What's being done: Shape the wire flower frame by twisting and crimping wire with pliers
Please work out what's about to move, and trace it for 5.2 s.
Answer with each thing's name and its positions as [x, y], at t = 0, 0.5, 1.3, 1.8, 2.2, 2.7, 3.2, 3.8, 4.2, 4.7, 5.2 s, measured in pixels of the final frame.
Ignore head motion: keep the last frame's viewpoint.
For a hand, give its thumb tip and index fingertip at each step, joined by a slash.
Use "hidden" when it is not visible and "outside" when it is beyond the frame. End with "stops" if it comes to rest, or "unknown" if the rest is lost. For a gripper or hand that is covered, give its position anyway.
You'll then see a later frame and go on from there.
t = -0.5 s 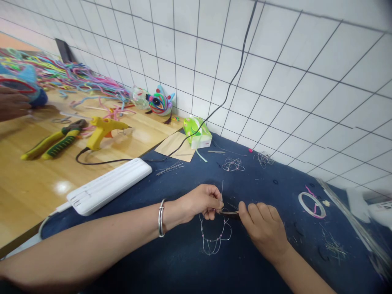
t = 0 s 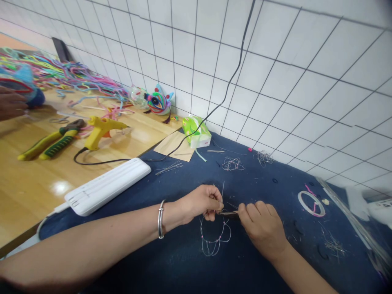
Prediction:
silver wire flower frame: [214, 231] [215, 231] [215, 228] [218, 222] [222, 223] [222, 220] [224, 220] [218, 226] [221, 223] [221, 229] [222, 243]
yellow-handled needle-nose pliers: [236, 214] [237, 215] [238, 214] [238, 215] [240, 214] [240, 214] [242, 218] [245, 225] [244, 223] [253, 208] [250, 203]
left hand: [224, 207]/[221, 205] [225, 207]/[222, 205] [225, 205]/[222, 203] [227, 201]/[224, 203] [227, 202]/[225, 204] [226, 202]/[226, 205] [227, 202]/[227, 207] [227, 211]/[227, 218] [228, 205]/[226, 207] [231, 210]/[229, 213] [235, 222]/[232, 228]
right hand: [242, 212]/[241, 207] [244, 212]/[241, 208] [243, 212]/[245, 212] [242, 212]/[246, 219] [243, 211]/[248, 218] [238, 215]/[244, 220] [240, 219]/[245, 225] [240, 233]/[247, 244] [242, 226]/[247, 230] [239, 211]/[237, 202] [237, 205]/[236, 210]

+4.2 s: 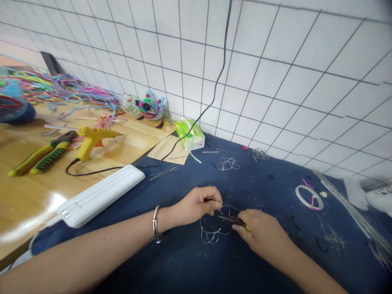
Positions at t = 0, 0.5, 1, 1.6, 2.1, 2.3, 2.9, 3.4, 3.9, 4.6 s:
silver wire flower frame: [214, 224] [215, 230] [216, 245] [210, 242] [211, 237] [212, 238] [207, 238] [212, 241] [213, 244] [210, 248]
yellow-handled needle-nose pliers: [239, 222] [247, 206] [243, 201] [241, 207] [240, 219] [238, 218] [236, 220] [239, 219] [241, 206] [243, 206]
left hand: [221, 205]/[219, 208] [224, 210]/[222, 213] [228, 222]/[226, 228] [225, 220]/[223, 224] [224, 216]/[222, 219] [223, 219]/[223, 220] [222, 217]/[222, 222] [224, 216]/[223, 222] [225, 222]/[222, 228] [226, 226]/[223, 225]
right hand: [238, 225]/[243, 229] [233, 210]/[231, 202] [230, 204]/[229, 210] [230, 210]/[229, 210] [227, 224]/[230, 229] [228, 223]/[229, 229] [225, 226]/[227, 231] [228, 223]/[231, 230] [227, 213]/[226, 209] [231, 211]/[231, 214]

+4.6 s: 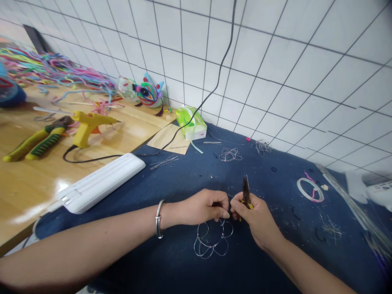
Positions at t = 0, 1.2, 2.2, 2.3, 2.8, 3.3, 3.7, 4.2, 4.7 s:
silver wire flower frame: [213, 236] [212, 223] [213, 217] [214, 215] [216, 210] [216, 206] [217, 204] [220, 199] [221, 197]
yellow-handled needle-nose pliers: [247, 197] [242, 206] [248, 207] [249, 208] [236, 205] [235, 200] [233, 198] [233, 194] [232, 191]
left hand: [229, 216]/[226, 215] [226, 201]/[223, 196] [223, 194]/[226, 184] [223, 192]/[226, 183] [222, 188]/[223, 179] [219, 184]/[219, 176] [219, 183]/[219, 175] [219, 181]/[218, 174] [218, 179]/[216, 174]
right hand: [234, 201]/[234, 205] [235, 208]/[239, 215] [242, 209]/[248, 218] [243, 210]/[247, 219] [239, 209]/[241, 212] [239, 203]/[242, 206] [237, 201]/[241, 204] [246, 198]/[244, 196] [240, 195]/[241, 194]

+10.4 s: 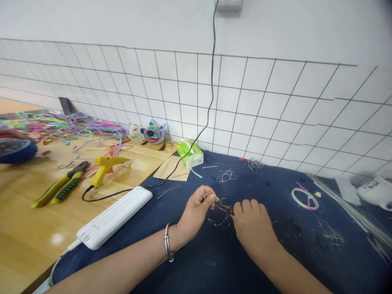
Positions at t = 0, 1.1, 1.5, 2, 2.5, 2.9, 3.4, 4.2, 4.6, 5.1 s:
silver wire flower frame: [219, 215] [218, 231] [216, 239] [230, 233] [221, 229] [217, 232] [217, 233] [224, 233] [224, 235] [219, 235]
yellow-handled needle-nose pliers: [230, 211] [260, 196] [267, 202] stops
left hand: [215, 195]/[215, 199] [220, 200]/[221, 203] [226, 211]/[222, 207] [225, 212]/[225, 215] [223, 209]/[222, 214] [223, 213]/[223, 218] [224, 214]/[224, 218] [226, 214]/[224, 215] [228, 218]/[223, 217] [226, 217]/[221, 215]
right hand: [237, 214]/[239, 212] [258, 200]/[267, 198] [223, 203]/[218, 199] [233, 196]/[230, 200] [233, 195]/[232, 201] [231, 198]/[229, 203] [231, 199]/[229, 205] [235, 197]/[233, 204] [234, 199]/[232, 205] [234, 203]/[233, 207]

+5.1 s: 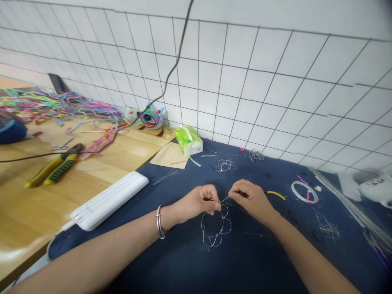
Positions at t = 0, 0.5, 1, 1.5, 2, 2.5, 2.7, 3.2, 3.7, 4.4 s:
silver wire flower frame: [215, 225] [214, 224] [215, 218] [219, 217] [216, 218] [217, 220] [218, 220] [217, 220] [214, 212] [212, 211]
yellow-handled needle-nose pliers: [271, 194] [271, 194] [271, 194] [271, 194] [271, 194] [271, 194] [271, 194] [271, 194] [262, 196] [268, 194]
left hand: [223, 207]/[218, 204] [222, 209]/[217, 206] [221, 202]/[217, 201] [222, 200]/[219, 197] [221, 201]/[222, 199] [223, 203]/[219, 201] [222, 203]/[218, 200] [222, 204]/[216, 200] [217, 196]/[216, 193] [216, 195]/[216, 192]
right hand: [232, 193]/[231, 197] [232, 199]/[235, 204] [226, 198]/[224, 202] [226, 197]/[225, 201] [226, 198]/[224, 200] [225, 197]/[224, 200] [224, 196]/[223, 200] [222, 197]/[219, 201] [262, 204]/[261, 191] [271, 195]/[267, 189]

